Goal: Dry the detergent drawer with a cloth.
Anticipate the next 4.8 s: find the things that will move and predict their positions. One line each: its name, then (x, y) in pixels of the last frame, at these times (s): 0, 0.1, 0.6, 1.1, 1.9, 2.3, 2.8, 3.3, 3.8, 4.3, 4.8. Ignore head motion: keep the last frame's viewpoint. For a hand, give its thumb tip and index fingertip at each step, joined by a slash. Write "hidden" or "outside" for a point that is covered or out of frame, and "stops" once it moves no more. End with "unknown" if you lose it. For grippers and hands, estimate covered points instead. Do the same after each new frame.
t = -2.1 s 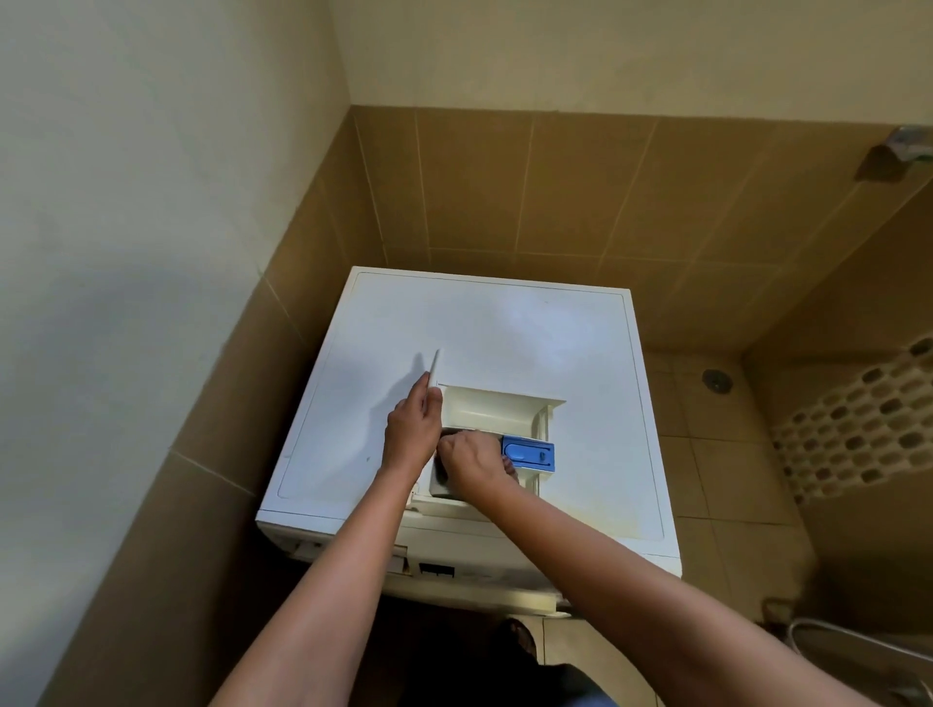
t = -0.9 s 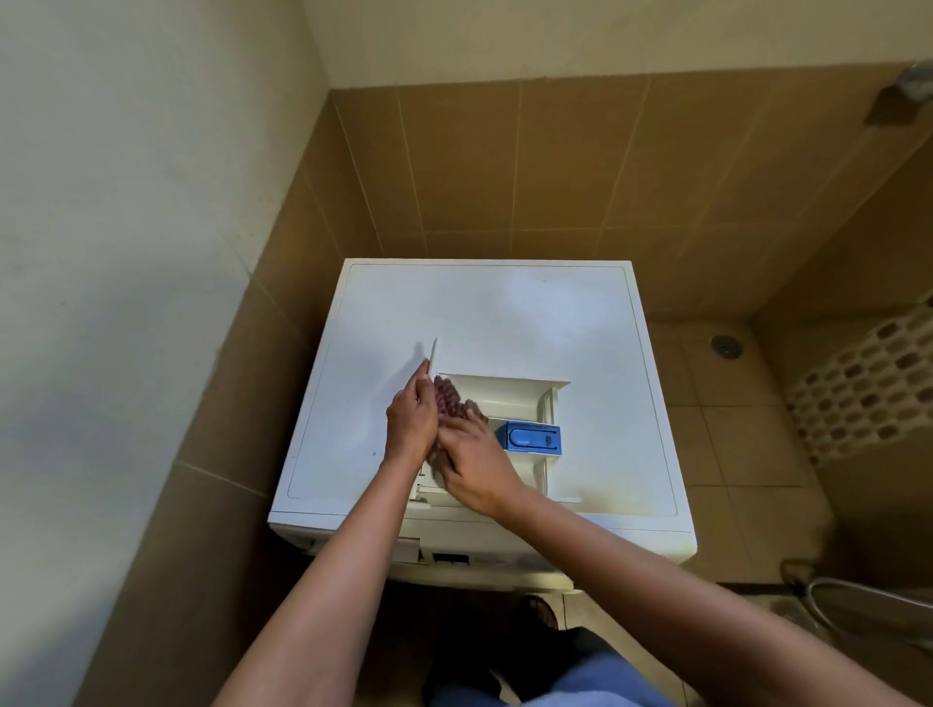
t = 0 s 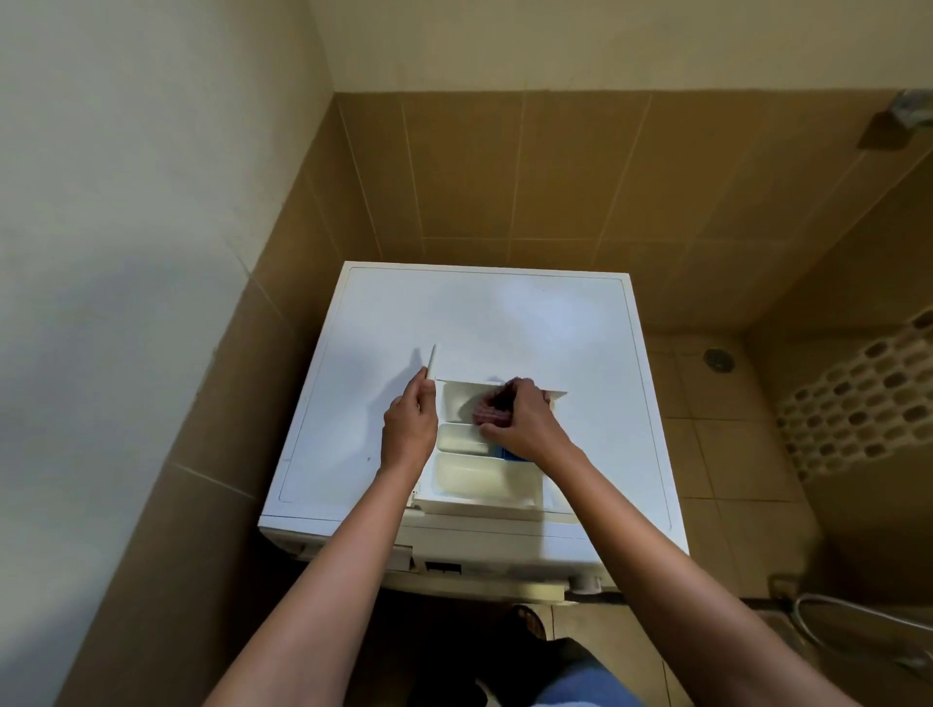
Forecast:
maroon checked cloth: (496, 405) (496, 410) (458, 409) (453, 395) (433, 391) (433, 405) (448, 466) (433, 383) (430, 404) (438, 480) (555, 388)
left hand: (427, 379)/(425, 369) (428, 378)/(426, 367) (428, 377)/(422, 365) (421, 378)/(421, 367) (407, 418)/(409, 408) (398, 425)/(407, 413) (394, 424)/(408, 416) (397, 419)/(401, 411) (393, 422)/(403, 416) (412, 417)/(407, 407) (422, 428)/(406, 405)
right hand: (485, 430)/(500, 404) (492, 444)/(501, 423) (460, 434)/(459, 420) (453, 401)/(448, 410) (423, 404)/(429, 392) (437, 420)/(436, 390) (472, 497)/(464, 488) (434, 378)/(421, 376) (434, 402)/(427, 399) (442, 470)/(425, 459) (561, 383)/(552, 377)

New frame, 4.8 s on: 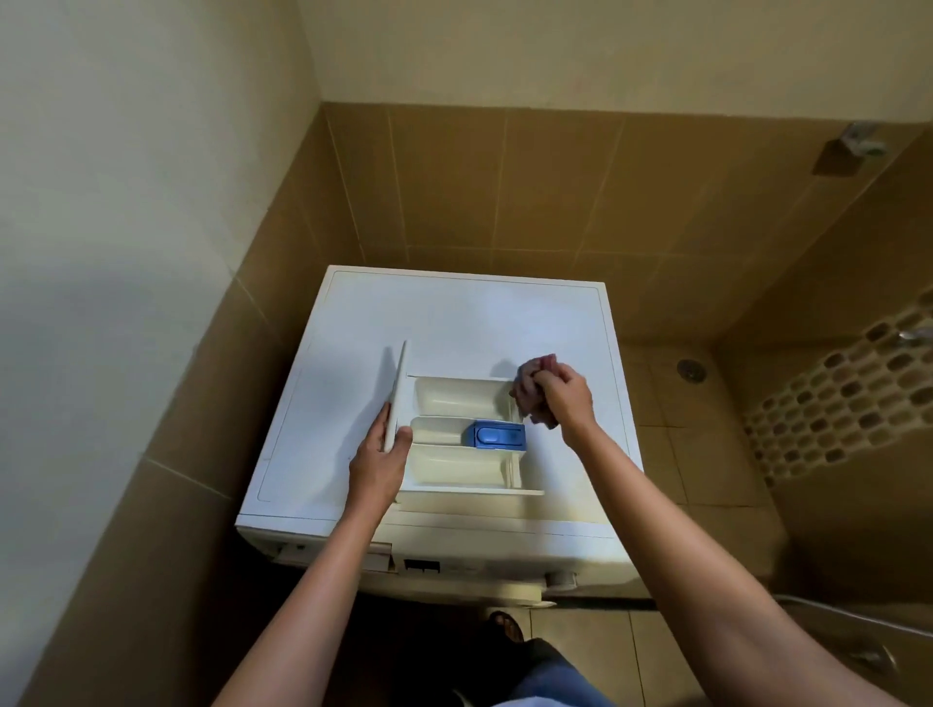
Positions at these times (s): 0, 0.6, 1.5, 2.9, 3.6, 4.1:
white detergent drawer with blue insert: (459, 433) (458, 432) (457, 434) (454, 436) (450, 431) (448, 407)
maroon checked cloth: (534, 388) (520, 397) (555, 465) (424, 397) (439, 471) (483, 436)
left hand: (404, 424)/(389, 403) (399, 423)/(385, 402) (400, 421)/(388, 402) (396, 414)/(386, 400) (386, 412)/(384, 409) (349, 378)/(390, 391)
right hand: (539, 383)/(531, 378) (532, 402)/(540, 395) (549, 454)/(555, 453) (428, 396)/(421, 394) (448, 494)/(445, 475) (488, 437)/(475, 432)

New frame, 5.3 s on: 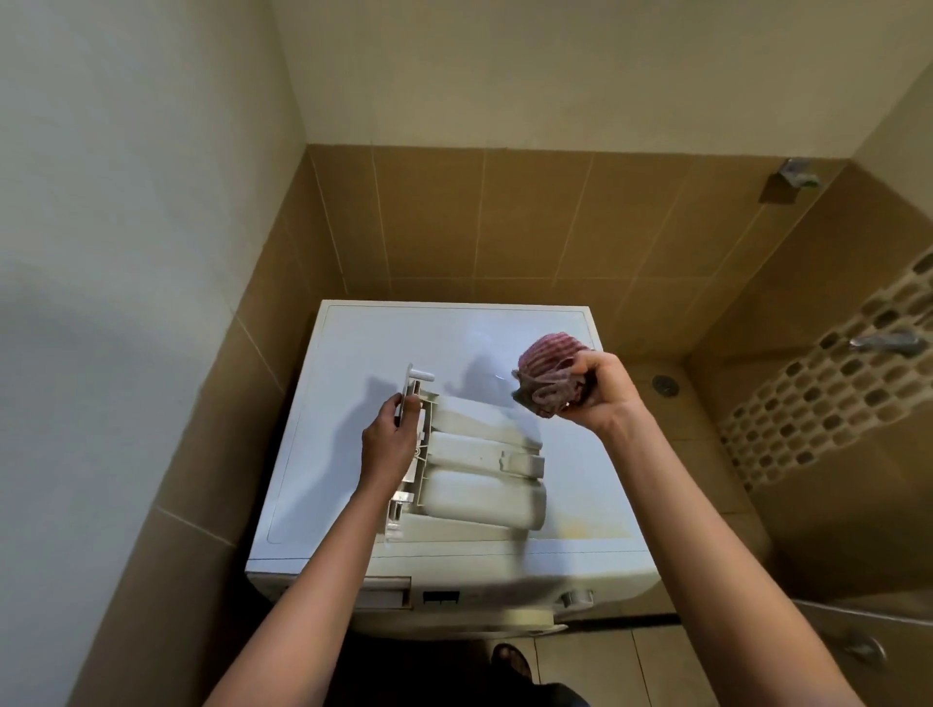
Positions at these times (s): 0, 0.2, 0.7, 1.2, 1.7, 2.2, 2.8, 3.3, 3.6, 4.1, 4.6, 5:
maroon checked cloth: (551, 373) (501, 392) (464, 418) (476, 417) (478, 421) (462, 426) (502, 430) (511, 454) (469, 449) (453, 469) (528, 502) (490, 482)
left hand: (413, 395)/(408, 396) (412, 396)/(415, 392) (414, 394)/(426, 408) (414, 392)/(408, 379) (421, 397)/(423, 391) (417, 396)/(427, 411) (411, 391)/(416, 427) stops
right hand: (571, 379)/(541, 359) (490, 418)/(484, 399) (460, 452)/(457, 419) (472, 426)/(467, 389) (469, 457)/(471, 419) (434, 457)/(442, 425) (460, 418)/(467, 416) (514, 437)/(518, 425) (463, 411)/(464, 415) (429, 510)/(435, 475) (533, 518)/(539, 479) (471, 517)/(466, 482)

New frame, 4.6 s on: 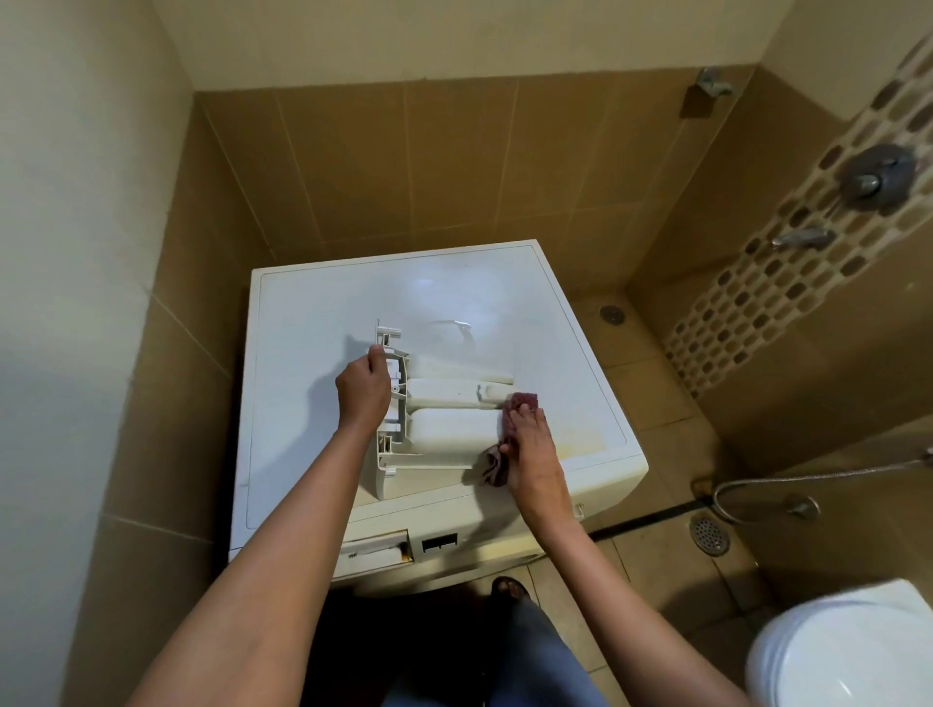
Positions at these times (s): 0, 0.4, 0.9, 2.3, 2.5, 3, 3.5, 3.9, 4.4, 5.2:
maroon checked cloth: (510, 433) (470, 420) (503, 439) (397, 410) (395, 413) (440, 372) (425, 359) (397, 333) (417, 371) (514, 379)
left hand: (373, 344)/(380, 381) (370, 344)/(381, 381) (366, 340)/(379, 383) (356, 367)/(380, 387) (358, 368)/(381, 391) (368, 371)/(362, 348) stops
right hand: (518, 447)/(517, 408) (457, 457)/(446, 425) (512, 426)/(500, 413) (411, 440)/(388, 409) (409, 451)/(386, 416) (436, 369)/(433, 360) (427, 352)/(410, 353) (401, 340)/(386, 325) (437, 380)/(415, 373) (515, 356)/(497, 358)

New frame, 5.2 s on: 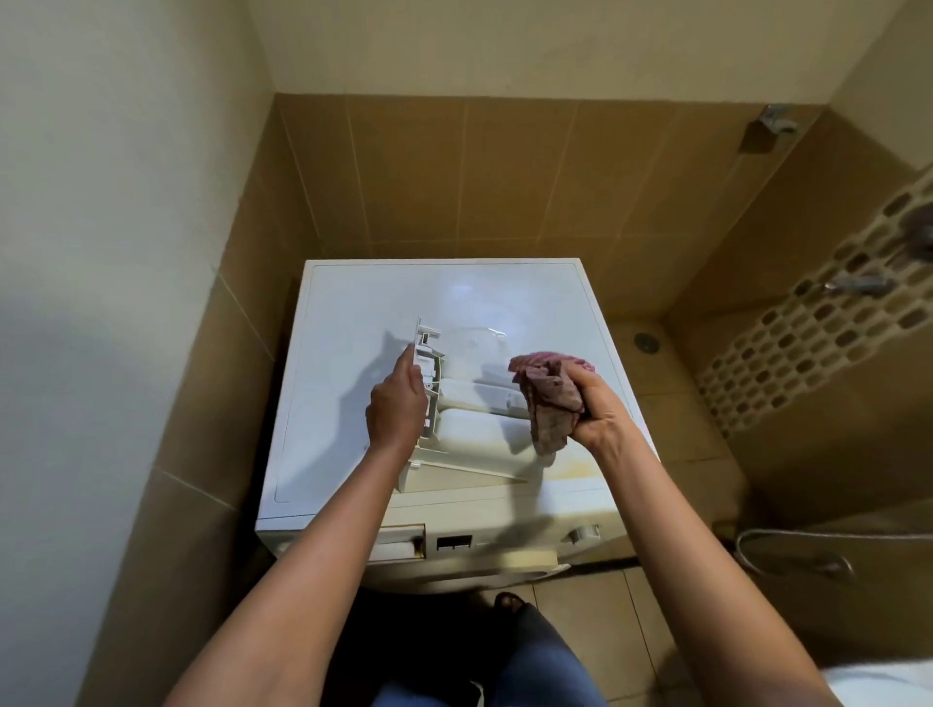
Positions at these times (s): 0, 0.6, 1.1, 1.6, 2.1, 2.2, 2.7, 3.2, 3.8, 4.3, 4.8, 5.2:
white detergent drawer with blue insert: (475, 408) (474, 410) (472, 409) (471, 407) (473, 412) (473, 412) (473, 408) (475, 414) (474, 413) (485, 412) (488, 386) (481, 390)
maroon checked cloth: (548, 392) (484, 419) (495, 424) (514, 433) (485, 402) (489, 408) (509, 408) (471, 404) (535, 445) (553, 445) (561, 369) (550, 358)
left hand: (412, 367)/(409, 345) (413, 369)/(409, 346) (416, 367)/(409, 343) (416, 365)/(412, 342) (412, 365)/(409, 341) (412, 366)/(408, 342) (413, 366)/(408, 342) (416, 365)/(417, 343) (412, 365)/(425, 381) (410, 349)/(432, 383) (474, 395)/(451, 374) (457, 356)/(448, 367)
right hand: (551, 370)/(533, 370) (467, 420)/(476, 391) (482, 375)/(492, 362) (504, 383)/(501, 370) (453, 410)/(451, 378) (476, 433)/(470, 398) (523, 368)/(518, 376) (443, 434)/(455, 399) (543, 475)/(540, 438) (567, 406)/(572, 392) (576, 318)/(568, 320) (507, 363)/(505, 346)

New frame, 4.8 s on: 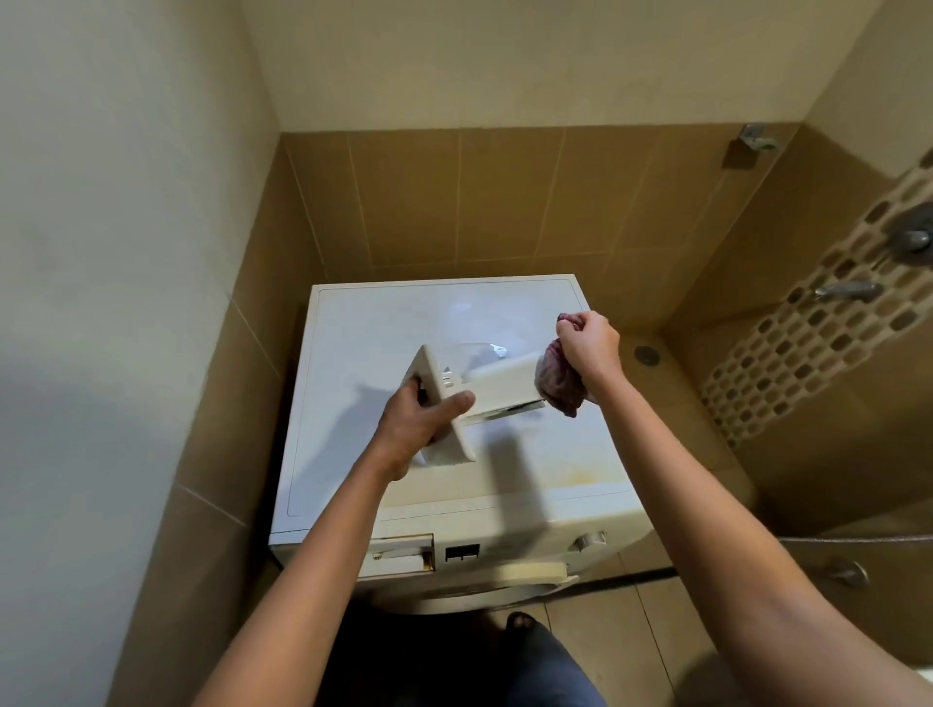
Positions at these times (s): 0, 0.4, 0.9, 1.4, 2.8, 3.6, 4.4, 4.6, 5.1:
white detergent drawer with blue insert: (488, 392) (482, 395) (477, 393) (475, 376) (474, 449) (480, 444) stops
maroon checked cloth: (558, 375) (547, 363) (556, 357) (549, 365) (458, 425) (457, 404) (454, 432) (464, 460) (523, 474)
left hand: (475, 397)/(453, 381) (458, 362)/(450, 375) (445, 354)/(437, 371) (470, 401)/(427, 358) (441, 376)/(428, 420) (440, 371)/(449, 412) (443, 367)/(432, 415) (441, 369)/(430, 416) (450, 403)/(420, 423)
right hand: (569, 325)/(563, 328) (506, 368)/(503, 353) (558, 366)/(547, 356) (552, 333)/(557, 325) (453, 444)/(448, 436) (444, 410)/(435, 380) (468, 474)/(436, 446) (484, 507)/(449, 478) (526, 485)/(510, 477)

